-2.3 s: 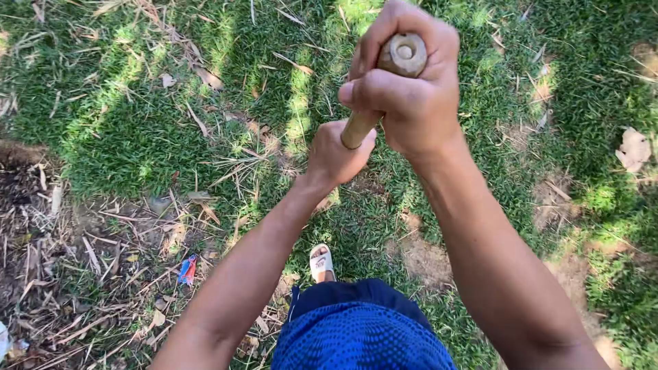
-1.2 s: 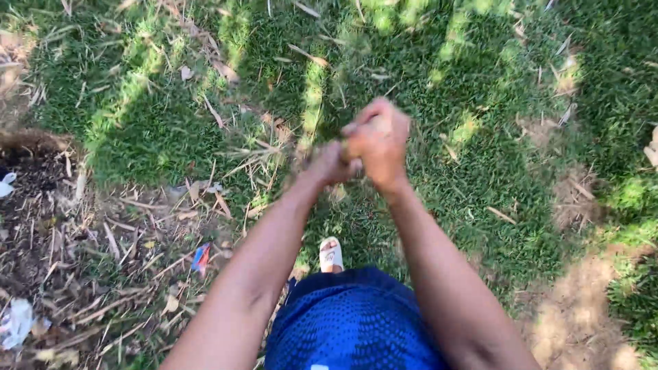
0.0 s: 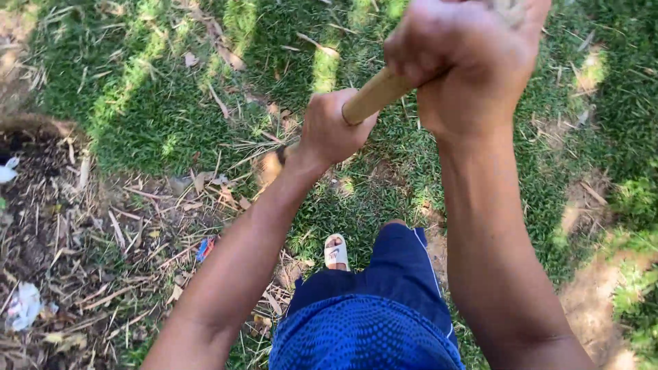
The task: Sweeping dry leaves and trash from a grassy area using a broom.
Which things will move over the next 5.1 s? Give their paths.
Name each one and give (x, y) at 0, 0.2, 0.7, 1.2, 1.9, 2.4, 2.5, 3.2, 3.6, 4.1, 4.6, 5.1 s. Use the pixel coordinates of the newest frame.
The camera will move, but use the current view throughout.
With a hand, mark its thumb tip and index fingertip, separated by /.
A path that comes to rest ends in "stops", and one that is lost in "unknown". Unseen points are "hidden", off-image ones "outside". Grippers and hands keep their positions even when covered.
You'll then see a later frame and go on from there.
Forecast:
wooden-handled broom: (358, 109) (295, 115) (255, 78) (230, 168) (133, 238) (114, 291) (81, 301) (133, 276) (90, 324) (117, 363) outside outside
yellow wrapper: hidden hidden hidden (209, 283) (209, 283) (122, 290) (107, 291) (149, 274) stops
left hand: (373, 108)/(358, 112) (333, 121)/(328, 97) (275, 91)/(261, 96) (252, 163)/(246, 176) (188, 217)/(190, 223) (161, 258)/(145, 258) (136, 262)/(124, 265) (167, 255)/(154, 258) (149, 291)/(133, 296) (167, 322)/(135, 328) outside outside
right hand: (433, 2)/(449, 19) (265, 132)/(283, 115) outside (138, 117)/(165, 115) outside/(7, 183) (57, 322)/(81, 294) (5, 333)/(35, 300) (76, 277)/(91, 262) outside outside outside outside

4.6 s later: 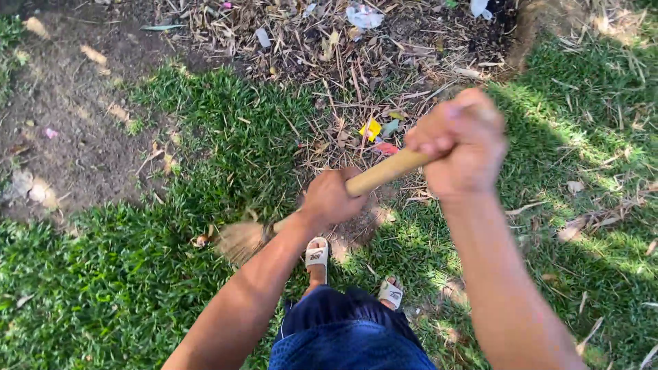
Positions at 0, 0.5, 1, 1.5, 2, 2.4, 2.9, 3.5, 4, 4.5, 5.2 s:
wooden-handled broom: (359, 185) (368, 136) (377, 169) (479, 126) (485, 102) (537, 53) (484, 86) (537, 18) outside outside outside
yellow wrapper: (370, 129) (370, 129) (370, 129) (370, 129) (406, 98) (513, 6) (412, 63) stops
left hand: (363, 193)/(360, 184) (375, 145)/(375, 133) (378, 183)/(387, 171) (481, 158)/(467, 136) (471, 116)/(463, 115) (532, 86)/(503, 75) (461, 110)/(457, 103) (499, 56)/(488, 49) (462, 7)/(463, 5) outside outside
right hand: (451, 106)/(460, 123) (406, 150)/(421, 155) (411, 149)/(426, 151) outside (551, 120)/(570, 116) outside (544, 70)/(558, 66) outside outside outside outside

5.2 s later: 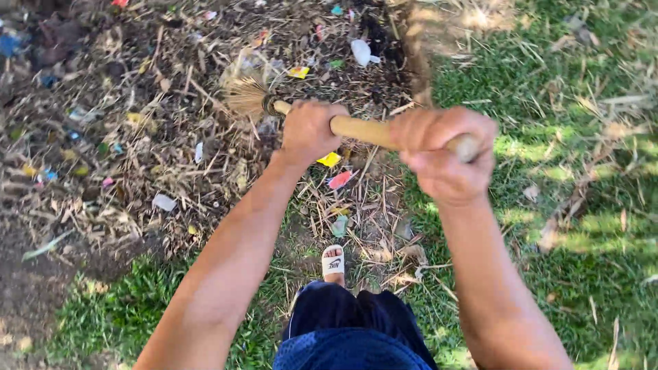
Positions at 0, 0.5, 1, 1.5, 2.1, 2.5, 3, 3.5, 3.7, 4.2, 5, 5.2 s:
wooden-handled broom: (343, 126) (485, 226) (408, 253) (372, 158) (346, 179) (396, 221) outside outside (487, 369) (551, 332) (467, 237) (468, 160)
red and blue wrapper: (340, 180) (340, 180) (340, 180) (271, 88) (317, 99) stops
yellow wrapper: (329, 159) (329, 159) (329, 159) (288, 110) (329, 122) stops
left hand: (340, 127)/(346, 117) (480, 235)/(478, 226) (419, 267)/(429, 251) (384, 169)/(391, 164) (346, 191)/(344, 192) (393, 241)/(401, 227) outside (450, 368)/(447, 339) (459, 358)/(453, 339) (533, 326)/(533, 315) (451, 265)/(439, 241) (430, 247)/(424, 225)
right hand: (417, 159)/(433, 162) outside (392, 215)/(409, 237) (553, 182)/(539, 215) (406, 168)/(417, 178) (644, 355)/outside outside outside outside outside (654, 291)/(637, 311) (443, 119)/(462, 138)

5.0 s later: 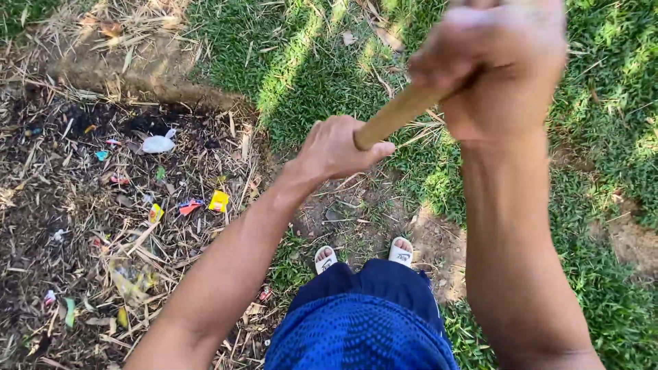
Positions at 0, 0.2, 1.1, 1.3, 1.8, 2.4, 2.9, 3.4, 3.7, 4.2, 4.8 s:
wooden-handled broom: (368, 136) (297, 106) (440, 151) (471, 154) (595, 184) outside (655, 77) outside (639, 22) outside outside
left hand: (390, 151)/(366, 151) (369, 160)/(347, 157) (444, 172)/(432, 159) (456, 174)/(451, 164) (554, 217)/(533, 209) outside (608, 111)/(594, 103) outside (603, 56)/(590, 50) outside outside
right hand: (455, 25)/(468, 43) (245, 130)/(271, 117) (607, 86)/(610, 97) (564, 119)/(567, 123) outside outside outside outside outside outside outside

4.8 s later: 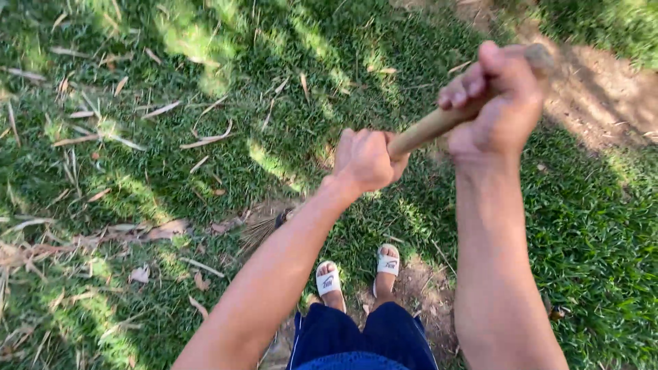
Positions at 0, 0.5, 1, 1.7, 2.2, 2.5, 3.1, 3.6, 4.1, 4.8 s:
wooden-handled broom: (401, 145) (349, 148) (387, 153) (408, 232) (340, 301) (338, 353) (290, 293) (179, 274) (166, 235) (134, 250)
left hand: (406, 155)/(396, 152) (366, 147)/(354, 148) (405, 150)/(385, 151) (421, 226)/(382, 230) (349, 294)/(323, 280) (349, 327)/(321, 325) (300, 290)/(288, 268) (226, 242)/(219, 236) (202, 234)/(194, 235) (179, 237)/(177, 244)
right hand: (495, 48)/(501, 70) (366, 104)/(376, 124) (501, 59)/(488, 103) (553, 159)/(531, 182) (354, 272)/(366, 287) (403, 315)/(405, 325) (290, 247)/(309, 263) (137, 313)/(154, 326) (160, 142)/(179, 163) (71, 175)/(106, 194)

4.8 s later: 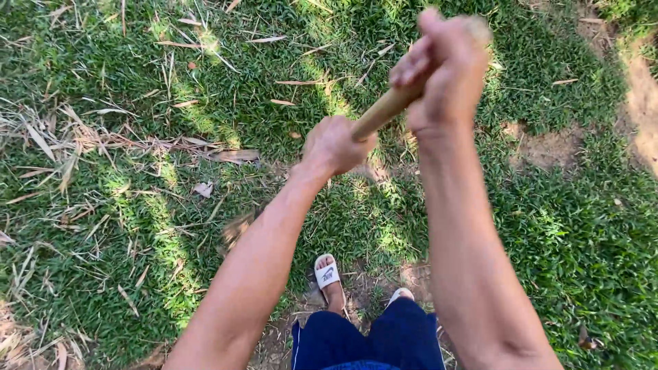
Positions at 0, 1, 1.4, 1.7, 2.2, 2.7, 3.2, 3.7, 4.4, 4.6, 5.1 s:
wooden-handled broom: (364, 127) (392, 2) (330, 57) (311, 50) (228, 64) outside (285, 69) (311, 21) (230, 1) (227, 52) (219, 21)
left hand: (374, 137)/(358, 146) (389, 30)/(369, 38) (340, 75)/(331, 75) (330, 74)/(303, 81) (254, 86)/(246, 86) (278, 15)/(262, 25) (304, 88)/(283, 92) (338, 53)/(341, 40) (281, 25)/(267, 32) (258, 70)/(254, 80) (265, 42)/(246, 59)
right hand: (432, 15)/(444, 46) outside outside/(350, 3) outside outside/(218, 11) outside outside outside outside outside/(209, 0) outside

